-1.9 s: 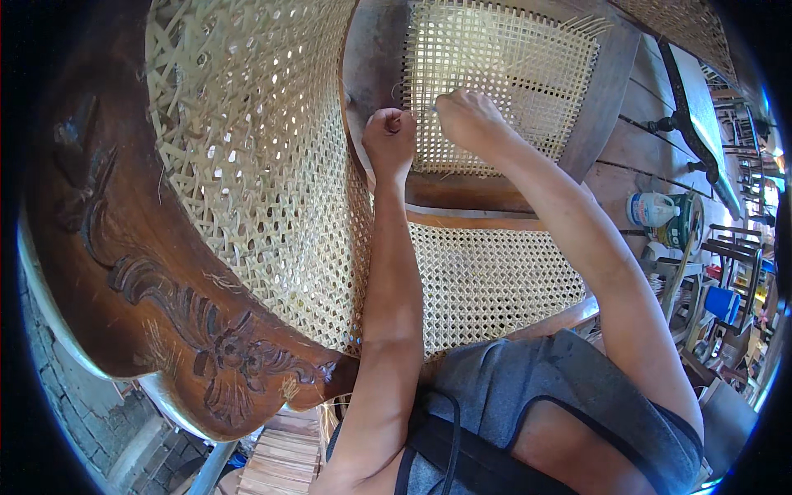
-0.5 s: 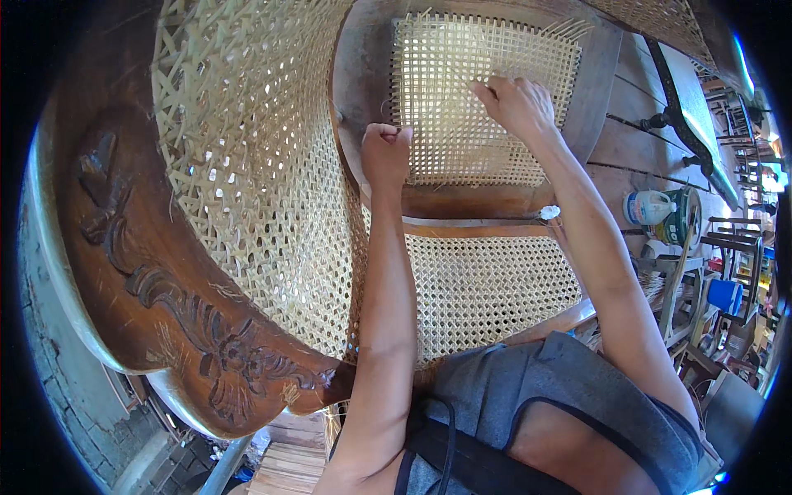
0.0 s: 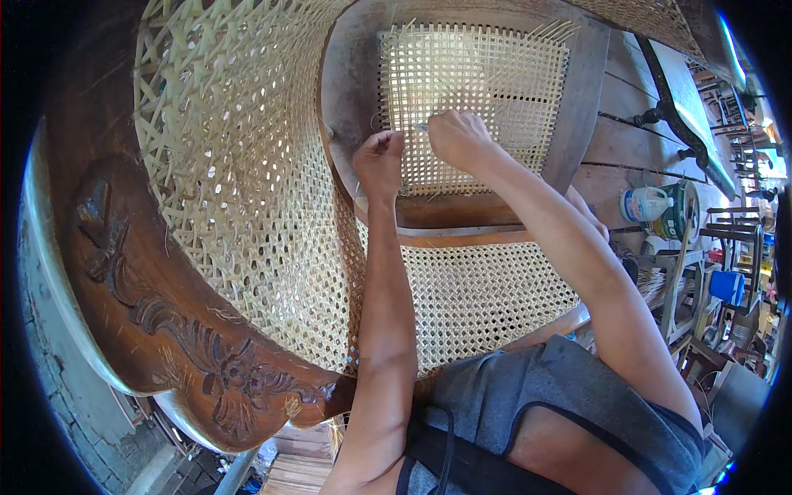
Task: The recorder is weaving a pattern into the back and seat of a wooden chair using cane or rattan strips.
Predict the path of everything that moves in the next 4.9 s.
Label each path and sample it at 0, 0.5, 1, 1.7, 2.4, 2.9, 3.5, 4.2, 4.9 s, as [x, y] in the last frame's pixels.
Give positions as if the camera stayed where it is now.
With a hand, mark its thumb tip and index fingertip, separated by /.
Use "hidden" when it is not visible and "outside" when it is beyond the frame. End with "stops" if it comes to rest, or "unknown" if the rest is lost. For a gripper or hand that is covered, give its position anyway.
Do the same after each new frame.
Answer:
thin cane strip: [401, 130] [401, 134] [412, 127] [398, 141] [388, 145] [394, 146] [430, 111] [405, 138] [405, 126]
small metal weaving tool: [421, 127] [412, 128] [427, 120] [451, 108] hidden hidden [607, 64] hidden hidden
left hand: [399, 133]/[398, 132] [397, 136]/[396, 135] [406, 129]/[401, 129] [378, 155]/[372, 161] [373, 162]/[375, 169] [378, 159]/[378, 164] [512, 89]/[505, 83] [479, 117]/[478, 108] [402, 129]/[396, 127]
right hand: [439, 133]/[444, 138] [428, 131]/[426, 132] [430, 127]/[431, 126] [436, 110]/[443, 123] [507, 60]/[503, 61] [514, 44]/[512, 40] [576, 51]/[564, 50] [445, 122]/[440, 125] [439, 125]/[435, 124]

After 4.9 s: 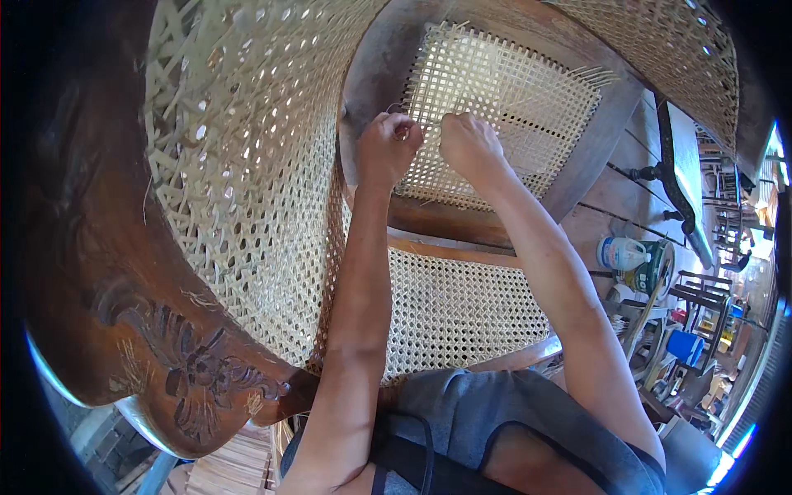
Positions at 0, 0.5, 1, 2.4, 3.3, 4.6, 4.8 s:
thin cane strip: [418, 125] [425, 127] [443, 110] [436, 124] [418, 127] [433, 117] [436, 118]
small metal weaving tool: hidden [435, 133] [483, 121] [442, 121] hidden [458, 117] [451, 116]
left hand: [415, 128]/[409, 124] [417, 127]/[409, 123] [428, 123]/[426, 114] [431, 125]/[427, 121] [420, 135]/[415, 133] [431, 121]/[417, 121] [434, 122]/[421, 123]
right hand: [454, 134]/[450, 132] [444, 130]/[449, 137] [487, 123]/[502, 140] [464, 130]/[465, 134] [464, 118]/[468, 113] [473, 126]/[474, 129] [471, 122]/[467, 124]

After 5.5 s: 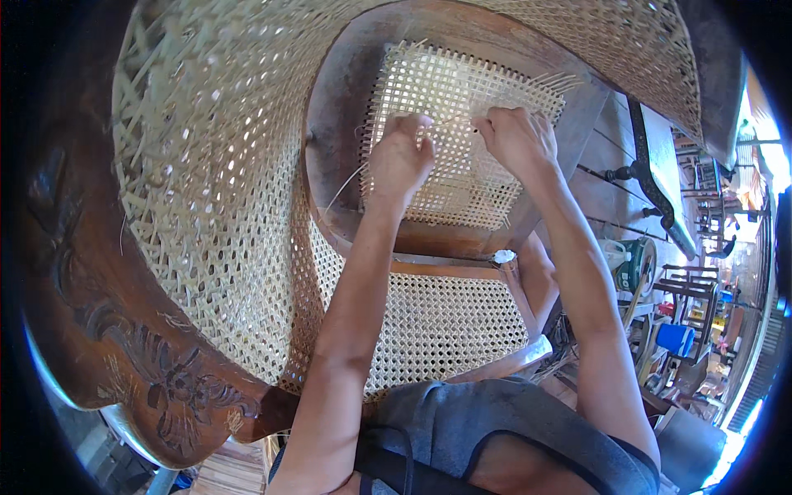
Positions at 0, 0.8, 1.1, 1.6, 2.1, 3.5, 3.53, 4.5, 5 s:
thin cane strip: [436, 123] [413, 129] [423, 133] [412, 132] [416, 132] [425, 122] [429, 122] [432, 120] [427, 116]
small metal weaving tool: [476, 126] hidden hidden [452, 123] hidden hidden hidden hidden hidden
left hand: [431, 137]/[422, 126] [413, 131]/[409, 134] [420, 137]/[414, 132] [404, 141]/[399, 140] [409, 141]/[406, 139] [421, 124]/[416, 126] [425, 125]/[420, 126] [432, 121]/[431, 125] [437, 123]/[429, 126]
right hand: [477, 129]/[489, 141] [433, 135]/[432, 133] [443, 128]/[448, 132] [437, 130]/[437, 124] [500, 103]/[499, 96] [453, 131]/[452, 131] [456, 131]/[454, 131] [474, 136]/[473, 136] [442, 128]/[445, 127]

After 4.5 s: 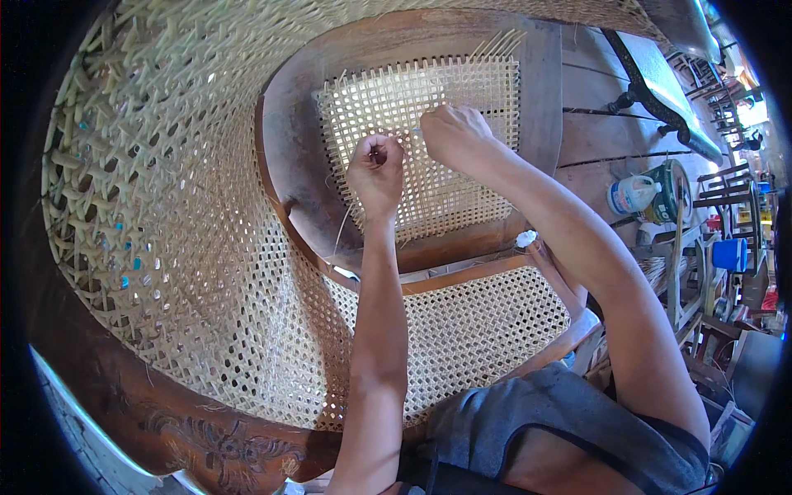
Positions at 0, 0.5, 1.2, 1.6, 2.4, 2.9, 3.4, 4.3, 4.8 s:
thin cane strip: [394, 139] [388, 136] [390, 136] [382, 147] [396, 132] [398, 132] [405, 127] [406, 120] [412, 114]
small metal weaving tool: hidden hidden [457, 103] hidden hidden [415, 122] [416, 120] hidden hidden
left hand: [394, 139]/[395, 143] [400, 139]/[394, 145] [392, 147]/[380, 144] [384, 155]/[387, 159] [387, 113]/[386, 104] [394, 132]/[388, 131] [401, 132]/[399, 132] [404, 122]/[404, 126] [409, 128]/[407, 123]
right hand: [440, 137]/[440, 136] [406, 143]/[410, 139] [434, 106]/[445, 115] [412, 113]/[421, 106] [454, 111]/[468, 113] [439, 125]/[437, 125] [433, 118]/[442, 118] [430, 121]/[430, 120] [449, 93]/[468, 97]

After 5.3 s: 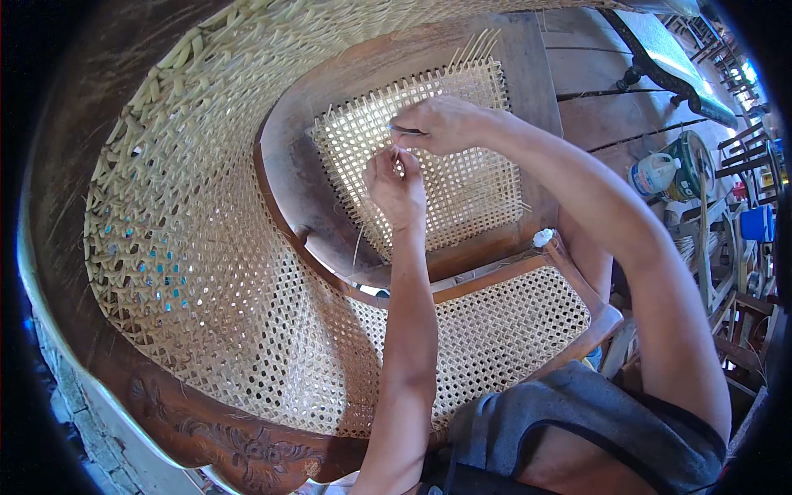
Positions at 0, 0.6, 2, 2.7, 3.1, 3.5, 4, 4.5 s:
thin cane strip: [395, 146] [408, 106] [414, 125] [405, 118] [406, 126] [414, 119] [436, 85] [407, 116]
small metal weaving tool: [410, 130] [456, 58] [461, 57] [428, 108] [444, 92] [460, 75] [482, 54] [481, 54]
left hand: [404, 153]/[395, 150] [408, 115]/[410, 106] [407, 136]/[405, 137] [402, 124]/[404, 121] [398, 129]/[396, 130] [409, 122]/[402, 122] [431, 101]/[420, 90] [403, 116]/[404, 119]
right hand: [401, 133]/[405, 125] [432, 76]/[435, 77] [454, 65]/[475, 69] [447, 112]/[452, 110] [435, 116]/[434, 112] [437, 109]/[442, 106] [466, 56]/[488, 57] [446, 107]/[443, 107]

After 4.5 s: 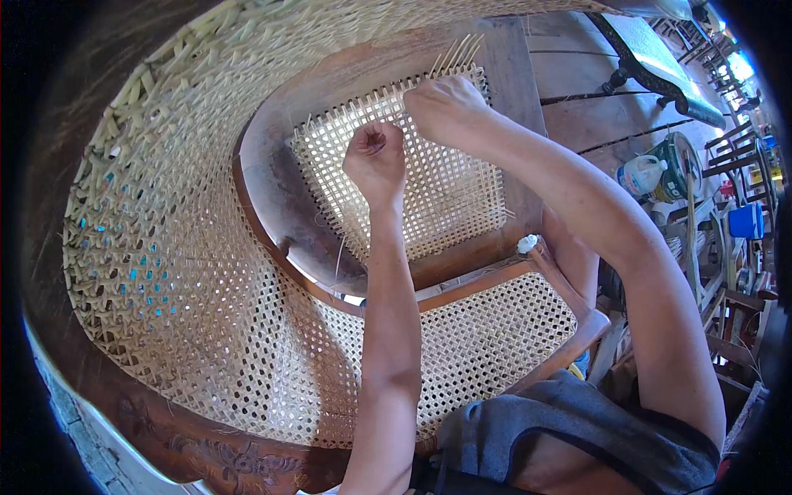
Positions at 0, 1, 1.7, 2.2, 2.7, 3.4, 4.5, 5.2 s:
thin cane strip: [391, 124] [416, 95] [399, 110] [398, 108] [412, 106] [422, 87] [427, 79] [421, 92]
small metal weaving tool: [468, 60] [466, 60] hidden hidden [439, 71] [447, 74] [467, 55] [440, 88]
left hand: [387, 124]/[388, 128] [412, 101]/[408, 93] [396, 111]/[395, 115] [402, 110]/[396, 115] [410, 112]/[399, 114] [416, 90]/[417, 87] [419, 95]/[408, 89] [411, 87]/[414, 94]
right hand: [431, 115]/[428, 115] [453, 62]/[474, 61] [431, 105]/[427, 101] [431, 102]/[429, 99] [436, 80]/[454, 78] [443, 79]/[460, 80] [449, 60]/[481, 62] [438, 89]/[456, 94]

